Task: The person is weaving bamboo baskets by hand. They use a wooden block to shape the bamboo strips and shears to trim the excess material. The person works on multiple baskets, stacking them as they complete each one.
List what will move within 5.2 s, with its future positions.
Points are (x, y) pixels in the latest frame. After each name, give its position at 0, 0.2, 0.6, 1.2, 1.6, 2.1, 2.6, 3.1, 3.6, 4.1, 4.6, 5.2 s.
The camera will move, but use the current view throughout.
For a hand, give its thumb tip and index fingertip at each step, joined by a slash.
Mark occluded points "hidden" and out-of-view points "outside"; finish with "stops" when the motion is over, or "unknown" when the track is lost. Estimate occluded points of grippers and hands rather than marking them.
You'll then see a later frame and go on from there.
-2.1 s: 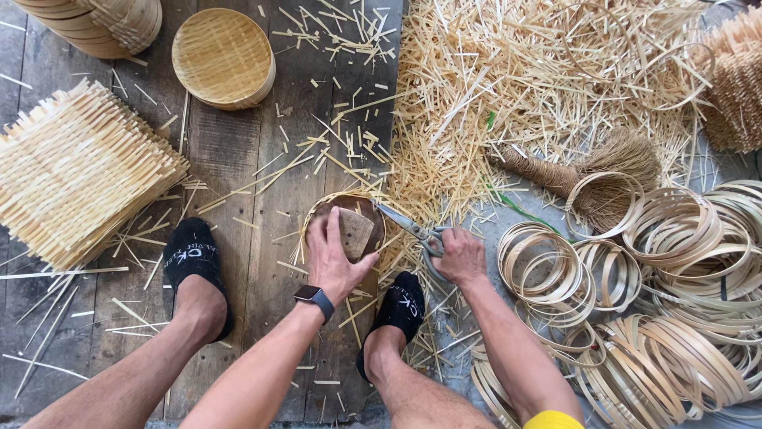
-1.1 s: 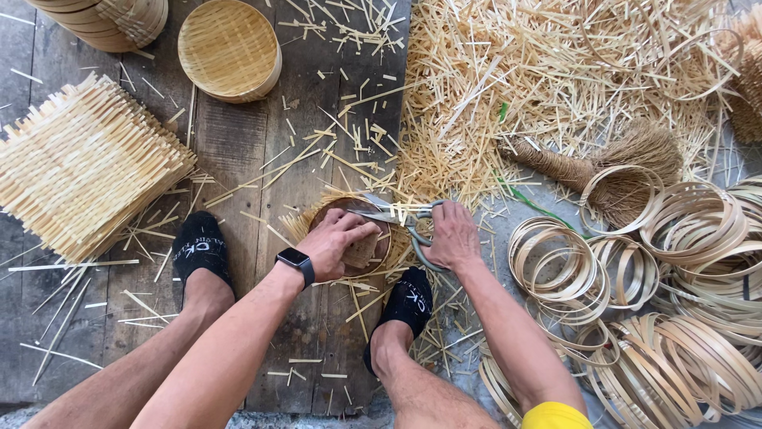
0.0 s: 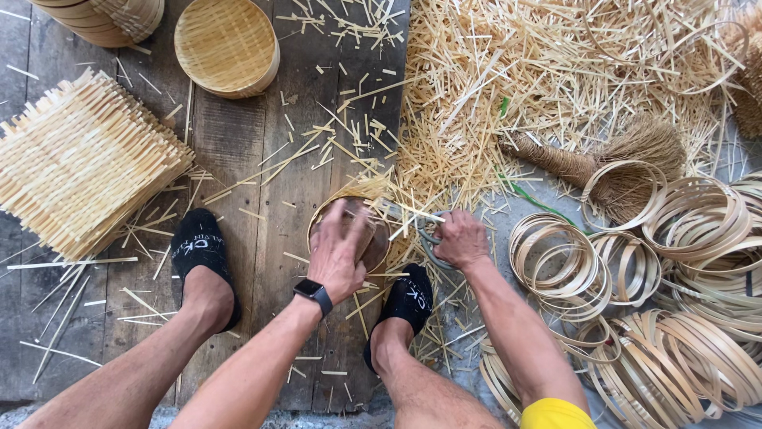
metal shears: (414, 222) (411, 219) (409, 219) (409, 219) (405, 221) (474, 263) (510, 144) (453, 197) stops
round wooden shaping block: (355, 236) (355, 233) (353, 238) (352, 236) (352, 239) (348, 227) (358, 238) (361, 251) (359, 246) (357, 249) (360, 230) (377, 233)
round woven bamboo basket: (349, 231) (349, 230) (348, 234) (348, 234) (348, 238) (346, 227) (357, 238) (361, 248) (359, 246) (358, 249) (360, 231) (360, 226)
left hand: (359, 265)/(364, 209) (360, 262)/(358, 206) (346, 266)/(366, 209) (365, 267)/(369, 221) (360, 280)/(375, 234) (371, 246)/(339, 206) (362, 248)/(338, 218) (372, 208)/(363, 202) (344, 198)/(338, 191) (324, 237)/(319, 235) (339, 257)/(343, 257) (343, 234)/(346, 214)
right hand: (432, 227)/(442, 223) (429, 231)/(444, 219) (427, 232)/(442, 219) (434, 227)/(440, 224) (431, 240)/(442, 227) (462, 280)/(477, 276) (489, 165)/(515, 178) (397, 242)/(399, 235) (418, 221)/(415, 223) (395, 253)/(396, 253) (386, 257)/(386, 258) (361, 259)/(393, 216)

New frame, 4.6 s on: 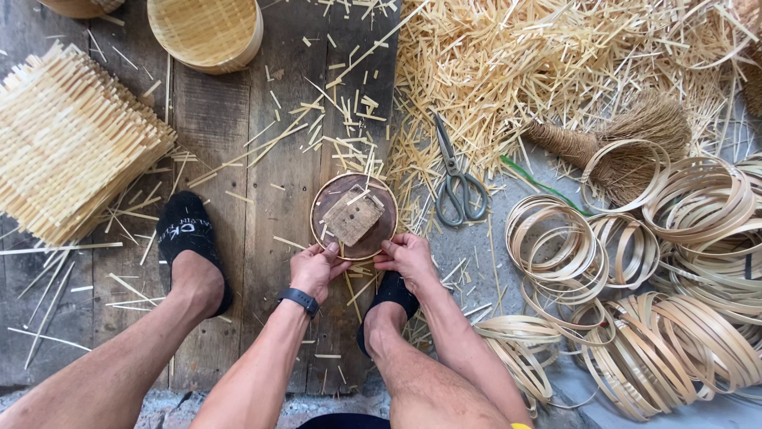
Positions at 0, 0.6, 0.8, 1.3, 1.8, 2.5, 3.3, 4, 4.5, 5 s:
round wooden shaping block: (354, 216) (369, 219) (380, 234) (442, 238) (439, 250) (424, 252) (332, 211) (330, 210) (330, 210) hidden
round woven bamboo basket: (354, 217) (350, 212) (335, 222) (314, 218) (185, 26) (183, 24) (199, 2) stops
woven bamboo mat (basket body): (69, 137) (69, 137) (69, 137) (69, 137) (69, 137) (69, 137) (38, 148) (63, 156) (65, 114) (335, 211)
left hand: (333, 244)/(337, 243) (332, 220)/(337, 200) (299, 196)/(310, 214) (355, 243)/(348, 216) (197, 93)/(212, 82) (201, 90)/(209, 60) (97, 160)/(59, 118) (153, 184)/(145, 175) (121, 173)/(123, 161) (301, 219)/(277, 193)
right hand: (381, 243)/(382, 244) (353, 245)/(386, 201) (382, 246)/(412, 203) (454, 241)/(466, 230) (453, 254)/(457, 248) (444, 257)/(445, 243) (375, 233)/(369, 235) (388, 237)/(378, 236) (397, 227)/(380, 226) (377, 219)/(381, 206)

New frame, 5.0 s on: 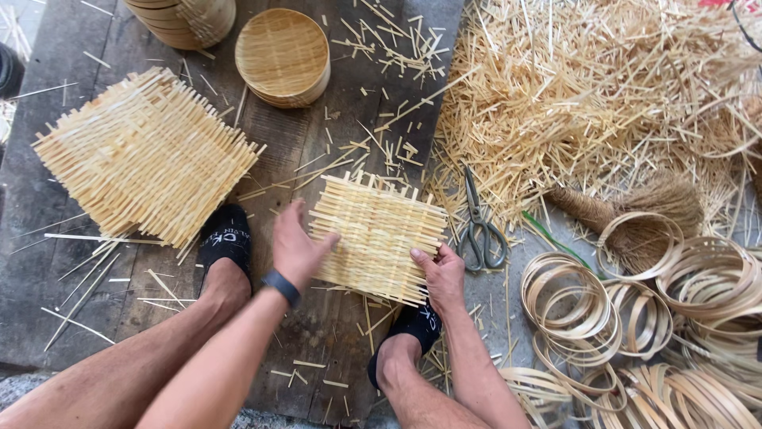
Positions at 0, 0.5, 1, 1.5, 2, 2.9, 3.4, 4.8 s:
bamboo rim hoop: hidden hidden (578, 290) (592, 330) (524, 416) (415, 344) (391, 278) (381, 237)
left hand: (341, 241)/(322, 215) (337, 223)/(322, 206) (308, 198)/(274, 169) (379, 222)/(376, 203) (501, 343)/(519, 321) (374, 211)/(388, 259) (363, 206)/(356, 228) (344, 222)/(339, 212)
right hand: (411, 251)/(415, 239) (440, 243)/(451, 231) (556, 290)/(559, 291) (646, 349)/(644, 344) (580, 366)/(593, 352) (426, 279)/(438, 251) (464, 243)/(442, 266) (425, 236)/(430, 231)

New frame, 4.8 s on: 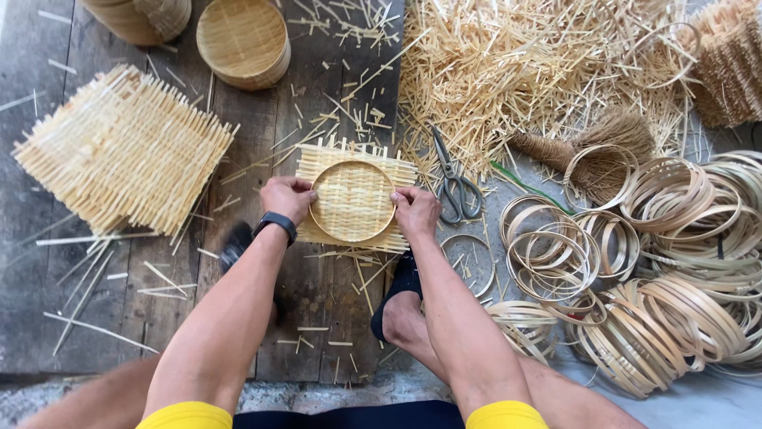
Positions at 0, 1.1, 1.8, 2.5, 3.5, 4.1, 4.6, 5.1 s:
metal shears: (451, 180) (451, 180) (451, 180) (437, 170) (448, 208) (421, 237) (420, 219) (413, 209)
left hand: (315, 191)/(309, 182) (310, 185)/(308, 179) (352, 153)/(352, 158) (361, 170)/(354, 155) (375, 219)/(347, 167) (370, 230)/(357, 171) (364, 233)/(371, 183) (362, 227)/(382, 193)
right hand: (394, 194)/(398, 189) (371, 200)/(385, 181) (343, 195)/(356, 168) (428, 141)/(428, 161) (443, 233)/(449, 225) (406, 243)/(423, 248) (432, 223)/(442, 224) (428, 217)/(441, 210)

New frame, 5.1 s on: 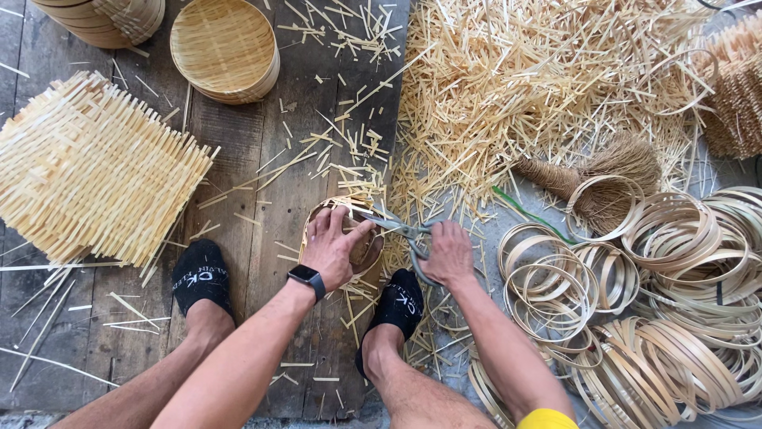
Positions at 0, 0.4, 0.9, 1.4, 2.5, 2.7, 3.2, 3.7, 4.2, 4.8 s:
metal shears: (408, 232) (405, 228) (397, 225) (410, 231) (397, 224) (414, 228) (423, 222) (451, 223) stops
woven bamboo mat (basket body): (345, 236) (340, 233) (347, 239) (346, 237) (347, 241) (343, 242) (349, 242) (355, 250) stops
left hand: (351, 260)/(373, 225) (357, 268)/(348, 203) (338, 273)/(374, 222) (337, 266)/(358, 214) (349, 273)/(355, 214) (339, 277)/(357, 220) (348, 254)/(341, 201) (358, 212)/(352, 206) (319, 218)/(312, 216) (322, 250)/(321, 244)
right hand: (424, 244)/(438, 238) (421, 242)/(436, 234) (423, 241)/(436, 231) (428, 241)/(435, 232) (420, 236)/(432, 227) (431, 235)/(438, 234) (434, 235)/(444, 238) (385, 241)/(388, 233) (383, 257)/(381, 258) (387, 261)/(381, 257)

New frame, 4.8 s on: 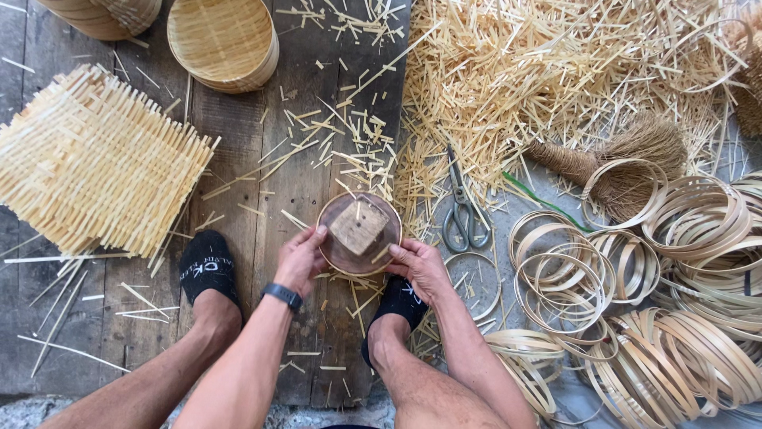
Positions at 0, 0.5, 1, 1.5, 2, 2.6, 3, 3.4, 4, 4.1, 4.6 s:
round wooden shaping block: (358, 231) (354, 224) (373, 232) (404, 258) (382, 274) (371, 282) (367, 281) (342, 237) (334, 227) stops
woven bamboo mat (basket body): (358, 234) (348, 225) (361, 222) (310, 217) (297, 152) (202, 31) (200, 37) (205, 25) stops
square woven bamboo mat: hidden hidden hidden hidden hidden hidden hidden (74, 168) (85, 161) (114, 158) (19, 126)
left hand: (325, 237)/(325, 232) (326, 238)/(328, 227) (355, 214)/(355, 202) (290, 185)/(282, 186) (289, 197)/(309, 187) (215, 87)/(231, 75) (221, 107)/(233, 73) (310, 211)/(312, 199) (132, 196)/(114, 164) (151, 197)/(142, 170) (83, 173)/(59, 151)
right hand: (391, 247)/(386, 244) (386, 243)/(393, 233) (356, 249)/(386, 221) (416, 272)/(419, 238) (398, 289)/(400, 251) (384, 292)/(388, 256) (378, 289)/(388, 254) (380, 231)/(362, 230) (391, 241)/(382, 239) (392, 240)/(383, 237) (399, 236)/(387, 233)

